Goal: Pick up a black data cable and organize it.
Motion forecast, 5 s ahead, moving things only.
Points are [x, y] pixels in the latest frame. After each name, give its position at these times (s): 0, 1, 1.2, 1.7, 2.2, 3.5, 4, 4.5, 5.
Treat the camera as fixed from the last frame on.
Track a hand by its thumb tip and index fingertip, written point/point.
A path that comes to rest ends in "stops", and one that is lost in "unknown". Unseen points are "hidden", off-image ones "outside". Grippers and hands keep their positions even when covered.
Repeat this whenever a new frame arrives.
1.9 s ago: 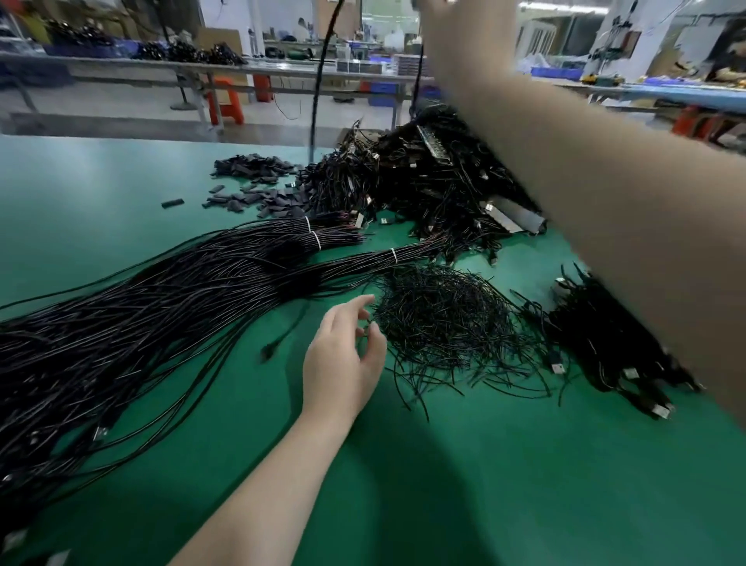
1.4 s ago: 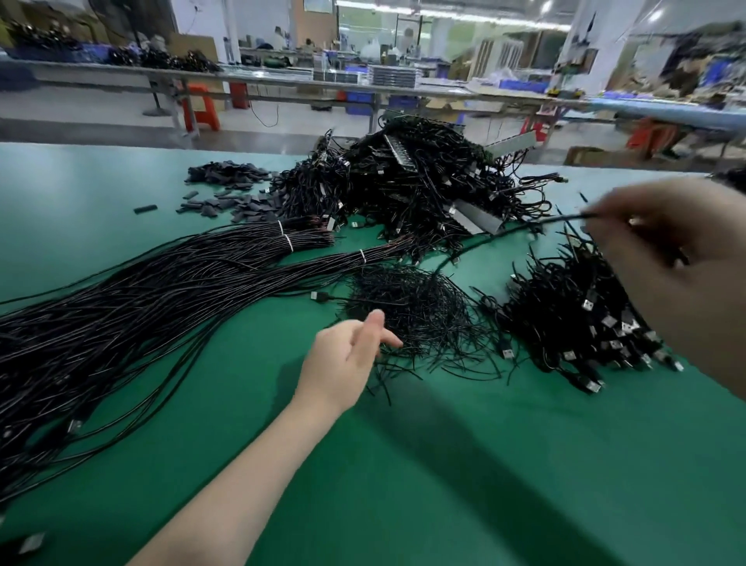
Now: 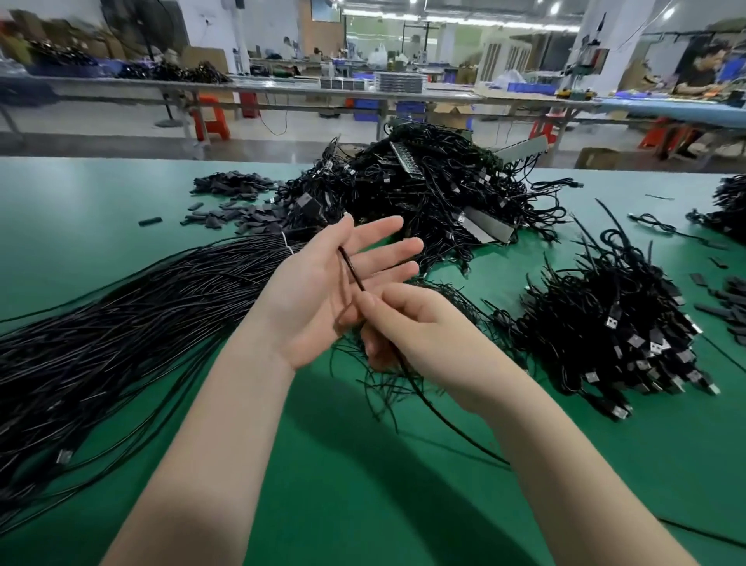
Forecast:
black USB data cable: [390, 344] [377, 328] [397, 298] [400, 315] [406, 315] [433, 367] [402, 358] [376, 335] [365, 332]
left hand: [348, 219]/[398, 230] [416, 267]/[444, 353] [397, 256]/[434, 295] [413, 274]/[434, 324] [427, 253]/[437, 292] [424, 365]/[459, 328] [395, 352]/[380, 350] [382, 317]/[391, 337] [373, 323]/[367, 312]
right hand: [361, 293]/[354, 326] [406, 324]/[441, 356] [432, 274]/[422, 311] [436, 273]/[430, 314] [388, 337]/[389, 325] [408, 354]/[426, 373] [398, 361]/[410, 372] [426, 349]/[440, 320] [431, 351]/[425, 344]

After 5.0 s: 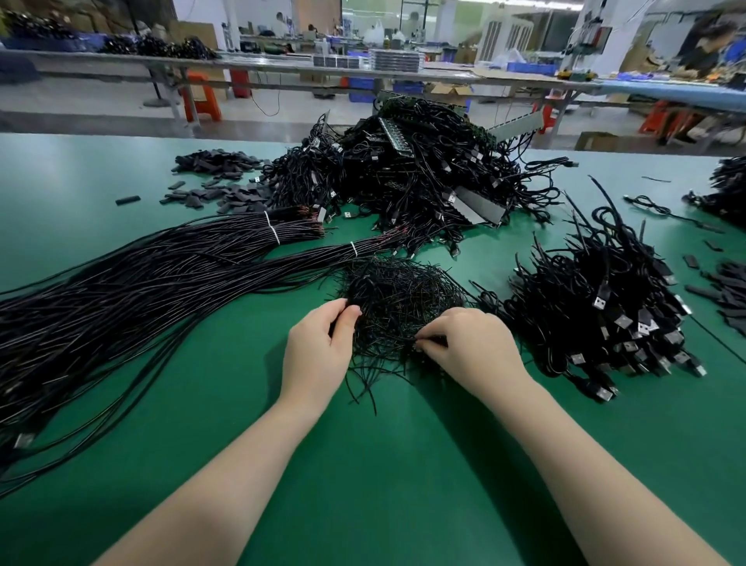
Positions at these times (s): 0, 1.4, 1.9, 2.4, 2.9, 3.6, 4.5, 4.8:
black USB data cable: [345, 313] [388, 329] [393, 319] [389, 320] [379, 320] [380, 327] [370, 328] [384, 306]
black twist tie: hidden [388, 321] [396, 323] [391, 315] [379, 306] [381, 307] [386, 311] [388, 310]
left hand: [352, 303]/[347, 293] [390, 327]/[391, 326] [387, 322]/[403, 331] [387, 312]/[393, 309] [370, 303]/[384, 299] [378, 299]/[398, 308] [381, 297]/[383, 313] [374, 294]/[380, 302]
right hand: [414, 332]/[408, 326] [398, 309]/[404, 316] [394, 320]/[402, 324] [399, 317]/[396, 327] [380, 309]/[374, 314] [379, 310]/[377, 322] [397, 313]/[392, 303] [388, 303]/[387, 321]

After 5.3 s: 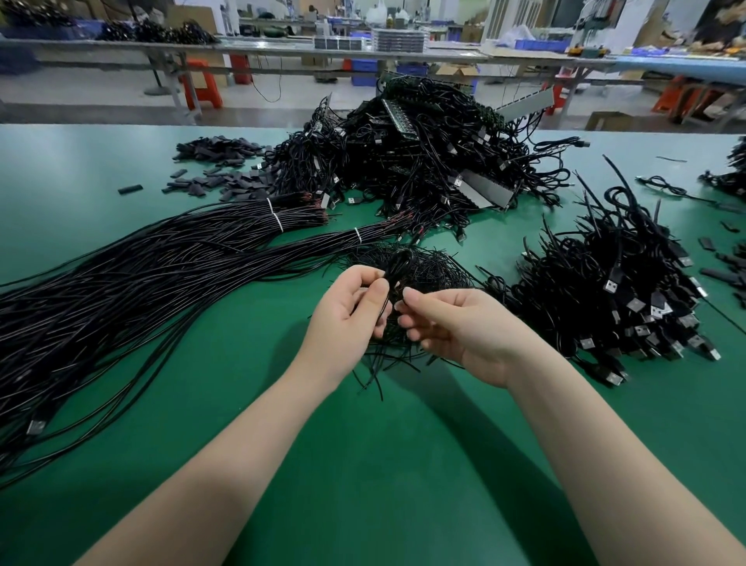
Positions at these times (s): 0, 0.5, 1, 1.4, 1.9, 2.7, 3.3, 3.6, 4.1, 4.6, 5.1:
black USB data cable: [392, 292] [388, 289] [391, 292] [393, 285] [390, 298] [395, 294] [382, 310] [397, 289] [391, 318] [530, 235] [619, 223]
left hand: [381, 282]/[388, 288] [376, 279]/[382, 282] [385, 282]/[388, 301] [382, 277]/[387, 285] [385, 281]/[385, 297] [389, 285]/[392, 293] [377, 279]/[381, 294] [388, 285]/[391, 293] [384, 300]/[389, 319] [334, 287]/[355, 284] [337, 301]/[350, 290]
right hand: [401, 295]/[390, 311] [390, 280]/[385, 297] [409, 289]/[401, 292] [397, 280]/[384, 303] [395, 299]/[398, 302] [395, 292]/[396, 299] [400, 293]/[391, 290] [397, 294]/[395, 308] [405, 317]/[381, 281] [507, 222]/[516, 202] [594, 225]/[640, 197]

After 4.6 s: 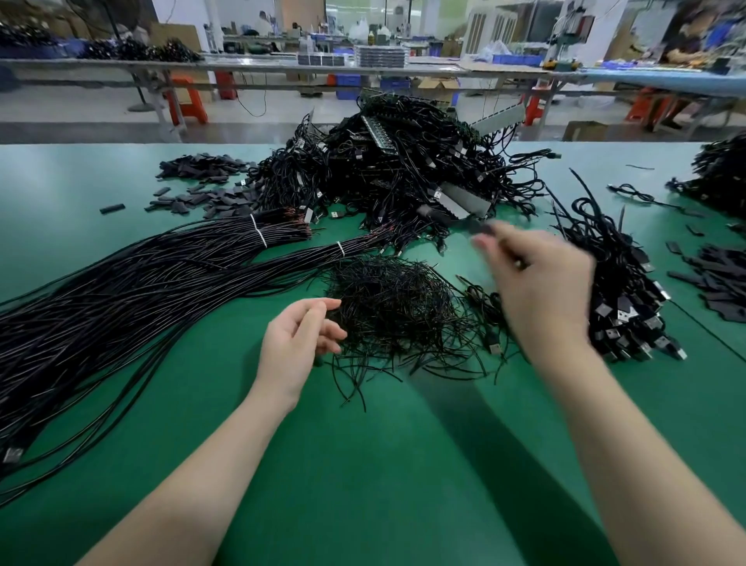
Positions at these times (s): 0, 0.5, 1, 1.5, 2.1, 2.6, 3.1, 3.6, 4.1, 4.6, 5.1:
black USB data cable: [501, 247] [587, 233] hidden hidden hidden hidden hidden hidden hidden hidden hidden
black USB data cable: hidden hidden hidden [123, 185] [127, 50] [381, 288] [418, 251] [335, 288] [359, 240] [354, 249] [370, 273]
left hand: [316, 302]/[337, 298] [321, 316]/[333, 304] [200, 306]/[188, 296] [119, 167]/[110, 177] [102, 109]/[114, 95] [208, 228]/[207, 244] [338, 140]/[340, 168] [341, 184]/[368, 217] [345, 191]/[394, 201] [356, 203]/[404, 217] [383, 233]/[407, 265]
right hand: [478, 236]/[487, 217] [563, 235]/[605, 208] [422, 378]/[413, 344] [436, 375]/[425, 347] outside/[233, 32] [556, 401]/[565, 417] [391, 234]/[415, 240] [331, 297]/[331, 335] [366, 270]/[349, 290] [401, 251]/[388, 279] [408, 249]/[399, 277]

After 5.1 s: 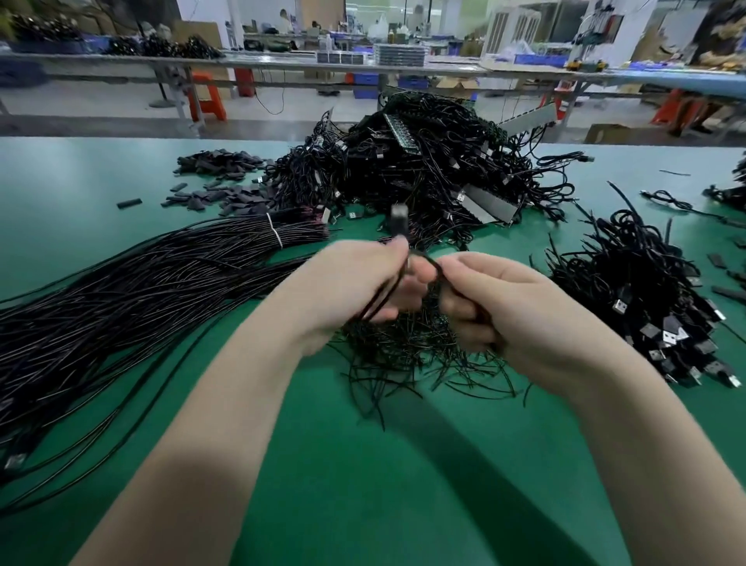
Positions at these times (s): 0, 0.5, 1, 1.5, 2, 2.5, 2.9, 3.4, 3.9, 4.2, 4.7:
black USB data cable: [394, 282] [398, 287] [420, 286] [421, 318] [388, 371] [357, 318] [355, 320] [357, 317] [359, 318] [360, 322] [384, 331]
black twist tie: hidden hidden hidden hidden hidden hidden hidden hidden hidden [441, 335] [399, 320]
left hand: [410, 239]/[434, 275] [423, 224]/[430, 264] [428, 224]/[437, 269] [399, 311]/[435, 242] [398, 373]/[384, 364] [357, 298]/[360, 328] [351, 307]/[359, 334] [359, 309]/[371, 334] [363, 310]/[372, 334] [364, 313]/[371, 337] [400, 317]/[387, 351]
right hand: [437, 258]/[428, 289] [381, 325]/[396, 300] [385, 283]/[410, 300] [413, 333]/[424, 347] [383, 370]/[395, 393] [450, 291]/[445, 285] [437, 330]/[434, 323] [444, 334]/[438, 330] [434, 334]/[441, 328] [441, 336]/[439, 328] [418, 314]/[411, 317]

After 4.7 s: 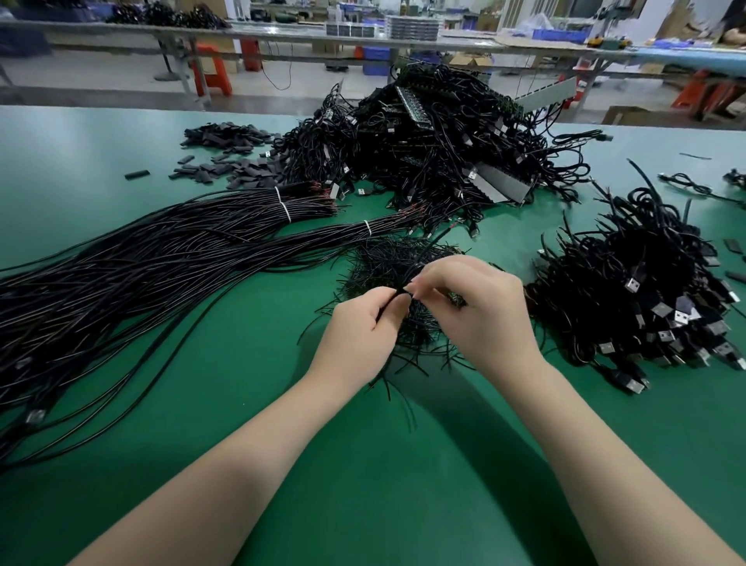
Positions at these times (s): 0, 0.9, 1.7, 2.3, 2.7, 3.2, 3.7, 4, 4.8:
black USB data cable: [394, 303] [454, 339] [403, 283] [405, 280] [392, 296] [394, 291] [417, 282] [408, 288] [372, 297]
black twist tie: [409, 292] [444, 321] [414, 276] [403, 286] [399, 288] [411, 287] [418, 278] [419, 282] [397, 284]
left hand: [410, 290]/[396, 323] [447, 340]/[417, 357] [396, 263]/[402, 280] [399, 263]/[407, 281] [396, 267]/[393, 286] [403, 270]/[400, 289] [410, 266]/[424, 273] [417, 265]/[399, 298] [406, 278]/[399, 293]
right hand: [428, 287]/[421, 289] [440, 310]/[447, 319] [422, 268]/[423, 282] [402, 278]/[405, 289] [398, 290]/[397, 298] [413, 289]/[415, 290] [421, 278]/[430, 292] [414, 284]/[420, 295] [418, 269]/[412, 275]

